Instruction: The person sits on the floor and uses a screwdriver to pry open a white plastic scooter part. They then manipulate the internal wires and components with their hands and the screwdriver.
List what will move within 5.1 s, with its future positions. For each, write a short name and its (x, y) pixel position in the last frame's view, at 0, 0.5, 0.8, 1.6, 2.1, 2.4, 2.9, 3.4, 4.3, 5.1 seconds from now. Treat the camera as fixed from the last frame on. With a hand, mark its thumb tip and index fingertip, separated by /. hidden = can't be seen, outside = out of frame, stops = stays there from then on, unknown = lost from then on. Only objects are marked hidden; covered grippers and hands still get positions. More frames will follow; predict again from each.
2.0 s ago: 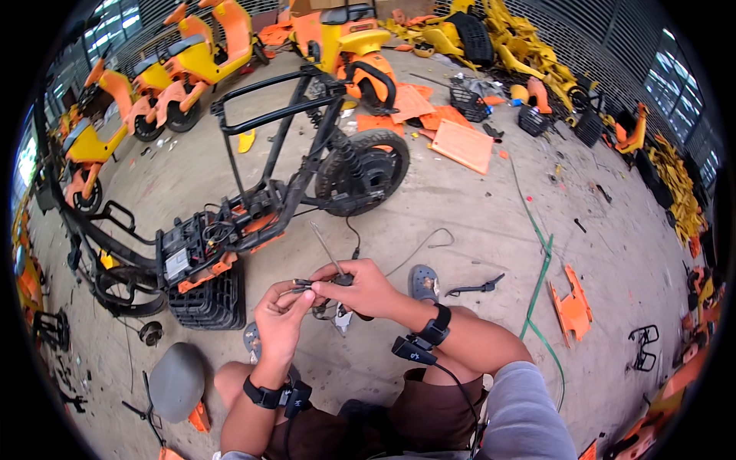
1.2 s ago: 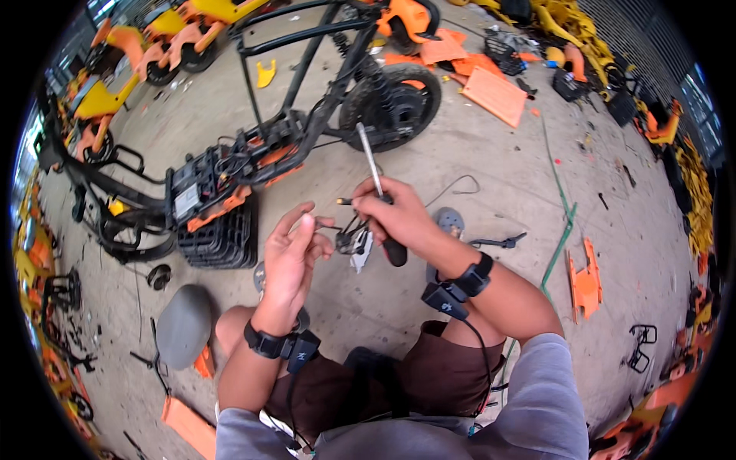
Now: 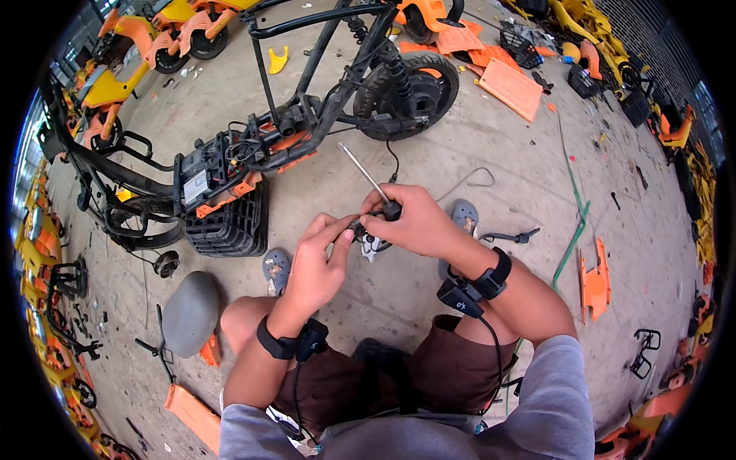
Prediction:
black-handled screwdriver: (388, 204) (381, 212) (381, 212) (356, 222) (357, 223) (358, 219) (366, 220) (358, 219) stops
white scooter part with black wires: (369, 242) (371, 247) (380, 248) (362, 257) (362, 259) (362, 256) (365, 255) (362, 254) (357, 255) (373, 258)
left hand: (350, 233)/(356, 218) (348, 237)/(351, 224) (345, 236)/(351, 220) (329, 247)/(332, 239) (331, 250)/(335, 239) (331, 244)/(334, 237) (339, 244)/(339, 243) (334, 241)/(335, 239) stops
right hand: (367, 222)/(370, 214) (364, 227)/(366, 220) (361, 225)/(363, 220) (345, 237)/(346, 232) (345, 239)/(345, 234) (347, 235)/(347, 230) (359, 237)/(356, 232) (351, 234)/(351, 229) (337, 234)/(340, 229) (345, 232)/(348, 226)

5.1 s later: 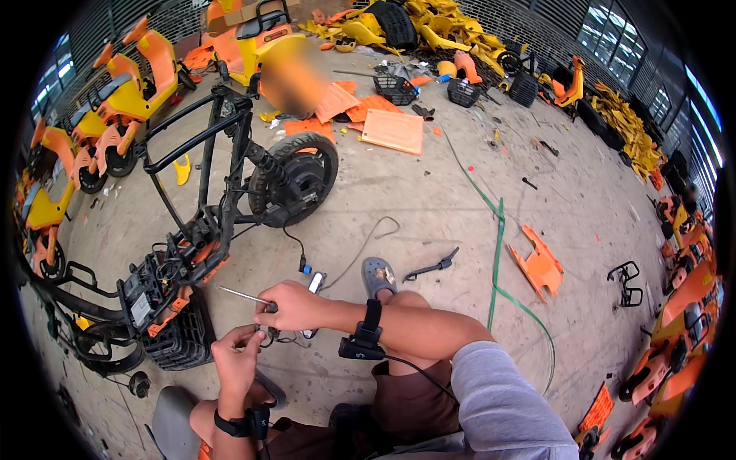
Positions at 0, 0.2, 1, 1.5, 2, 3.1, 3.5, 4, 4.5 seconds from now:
black-handled screwdriver: (268, 305) (267, 303) (271, 309) (274, 313) (274, 321) (260, 302) (276, 294) (286, 291) (285, 291)
white scooter part with black wires: (294, 335) (296, 334) (305, 333) (308, 334) (310, 337) (298, 329) (293, 326) (281, 325) (282, 326)
left hand: (261, 334)/(257, 329) (262, 332)/(257, 327) (265, 336)/(259, 328) (268, 340)/(264, 333) (268, 348)/(265, 342) (255, 334)/(248, 331) (257, 325)/(257, 319) (263, 322)/(264, 318) (262, 322)/(265, 319)
right hand: (262, 320)/(265, 314) (261, 321)/(266, 312) (268, 331)/(271, 321) (273, 336)/(275, 327) (273, 345)/(279, 341) (253, 325)/(257, 325) (260, 314)/(264, 315) (270, 305)/(278, 313) (270, 310)/(276, 313)

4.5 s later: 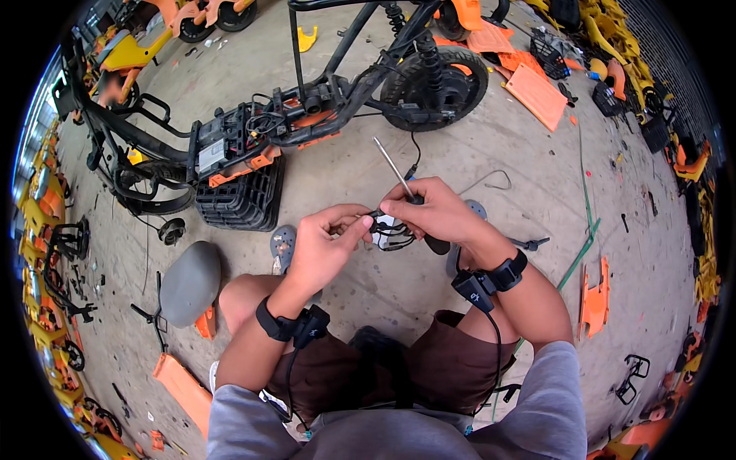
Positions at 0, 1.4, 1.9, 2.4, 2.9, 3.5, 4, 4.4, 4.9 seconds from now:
black-handled screwdriver: (412, 195) (425, 190) (425, 197) (427, 195) (429, 200) (421, 211) (415, 217) (412, 218) (420, 211)
left hand: (370, 218)/(371, 216) (377, 216)/(378, 208) (377, 216)/(376, 206) (372, 220)/(371, 208) (366, 226)/(368, 213) (363, 231)/(365, 217) (362, 235)/(362, 221) (362, 233)/(363, 222) (362, 225)/(367, 216)
right hand: (386, 208)/(387, 213) (397, 204)/(389, 202) (393, 203)/(392, 210) (389, 209)/(387, 204) (388, 218)/(386, 206) (389, 226)/(383, 214) (385, 229)/(380, 219) (383, 231)/(379, 220) (385, 220)/(380, 212)

